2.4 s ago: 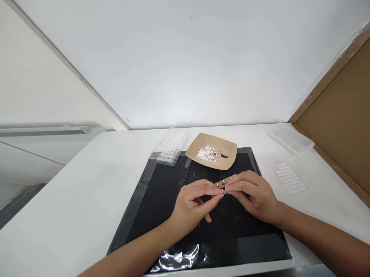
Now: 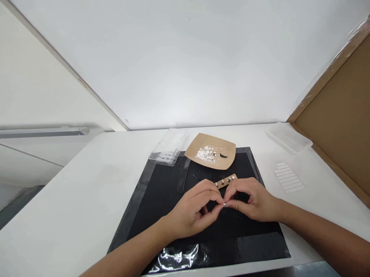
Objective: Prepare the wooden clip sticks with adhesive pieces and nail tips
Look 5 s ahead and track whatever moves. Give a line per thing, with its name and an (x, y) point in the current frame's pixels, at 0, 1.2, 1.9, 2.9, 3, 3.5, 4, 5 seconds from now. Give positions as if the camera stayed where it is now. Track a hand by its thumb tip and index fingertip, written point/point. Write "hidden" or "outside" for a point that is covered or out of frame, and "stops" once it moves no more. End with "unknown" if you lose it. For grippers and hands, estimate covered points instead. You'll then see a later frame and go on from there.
small artificial nail tip: (224, 204) (222, 196) (224, 202) (226, 205) (226, 205) (225, 203) (223, 198) (222, 203)
left hand: (218, 208)/(225, 205) (218, 200)/(222, 197) (222, 204)/(224, 202) (224, 207)/(227, 207) (224, 210)/(228, 208) (221, 206)/(227, 203) (220, 201)/(225, 198) (220, 206)/(222, 208)
right hand: (225, 205)/(226, 206) (227, 199)/(228, 208) (228, 204)/(231, 219) (227, 201)/(239, 220) (227, 202)/(240, 222) (228, 199)/(237, 219) (226, 201)/(230, 218) (222, 207)/(233, 222)

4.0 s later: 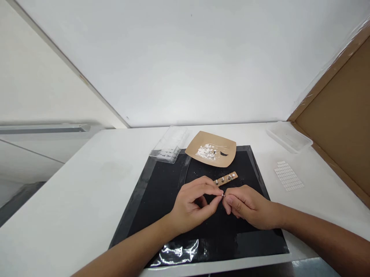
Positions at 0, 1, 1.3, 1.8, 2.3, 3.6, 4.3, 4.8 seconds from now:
small artificial nail tip: (223, 195) (222, 199) (222, 198) (221, 200) (220, 200) (221, 198) (223, 197) (223, 209)
left hand: (219, 197)/(225, 195) (220, 203)/(221, 205) (219, 201)/(222, 203) (218, 202)/(215, 207) (219, 203)/(214, 208) (221, 201)/(219, 203) (221, 200)/(220, 201) (222, 209)/(217, 214)
right hand: (226, 198)/(230, 215) (222, 203)/(232, 218) (222, 202)/(232, 215) (220, 204)/(232, 219) (220, 201)/(236, 222) (223, 196)/(233, 217) (222, 199)/(236, 219) (223, 208)/(233, 218)

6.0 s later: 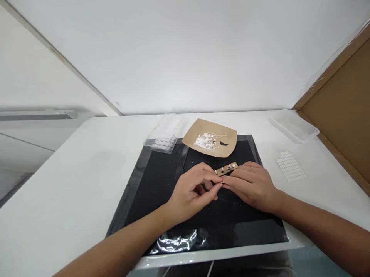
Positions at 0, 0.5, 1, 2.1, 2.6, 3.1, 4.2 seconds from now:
left hand: (218, 185)/(223, 182) (217, 189)/(222, 189) (218, 186)/(223, 185) (218, 184)/(223, 183) (217, 186)/(222, 186) (216, 187)/(219, 189) (221, 186)/(222, 188)
right hand: (225, 185)/(221, 182) (225, 186)/(225, 192) (225, 186)/(224, 188) (226, 182)/(226, 186) (226, 185)/(229, 192) (224, 186)/(228, 192) (224, 186)/(223, 186)

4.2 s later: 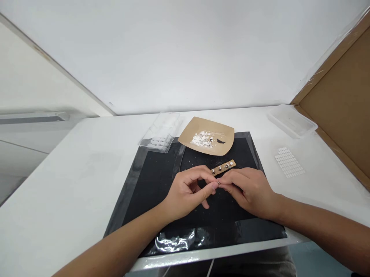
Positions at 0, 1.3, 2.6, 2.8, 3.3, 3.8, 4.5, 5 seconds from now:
small artificial nail tip: (218, 182) (220, 181) (229, 161) stops
left hand: (218, 185)/(219, 187) (220, 180)/(218, 187) (208, 171)/(204, 174) (209, 172)/(205, 175) (211, 174)/(210, 177) (211, 173)/(210, 176) (190, 146)/(190, 147) (189, 143)/(194, 139)
right hand: (221, 186)/(220, 185) (224, 180)/(219, 181) (231, 161)/(228, 161) (232, 160)/(230, 160) (232, 163)/(231, 164) stops

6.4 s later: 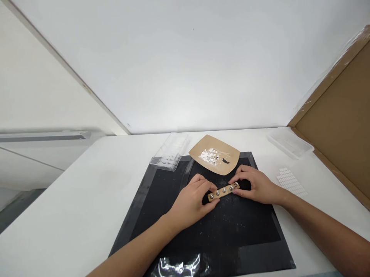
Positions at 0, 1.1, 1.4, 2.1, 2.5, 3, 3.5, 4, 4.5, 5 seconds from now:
right hand: (234, 191)/(230, 184) (230, 189)/(230, 189) (231, 191)/(231, 189) (231, 191)/(230, 192) (237, 197)/(233, 189) (236, 194)/(233, 190) (235, 194)/(230, 185) (235, 192)/(237, 191) (237, 196)/(234, 187) (238, 198)/(238, 190)

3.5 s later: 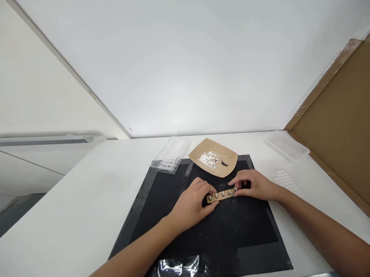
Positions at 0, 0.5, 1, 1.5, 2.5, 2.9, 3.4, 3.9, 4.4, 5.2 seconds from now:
left hand: (216, 200)/(216, 197) (216, 201)/(215, 197) (216, 201)/(215, 197) (217, 198)/(215, 197) (178, 161)/(159, 155) (177, 160)/(158, 155) (178, 161)/(158, 156) (173, 161)/(152, 150) (182, 163)/(178, 162) (168, 156)/(170, 156)
right hand: (234, 196)/(229, 187) (233, 194)/(236, 193) (236, 198)/(233, 189) (236, 200)/(236, 192) (238, 200)/(237, 193) (237, 200)/(237, 192) (237, 200)/(236, 192) (237, 200)/(237, 192) (236, 199)/(236, 192) (238, 202)/(236, 195)

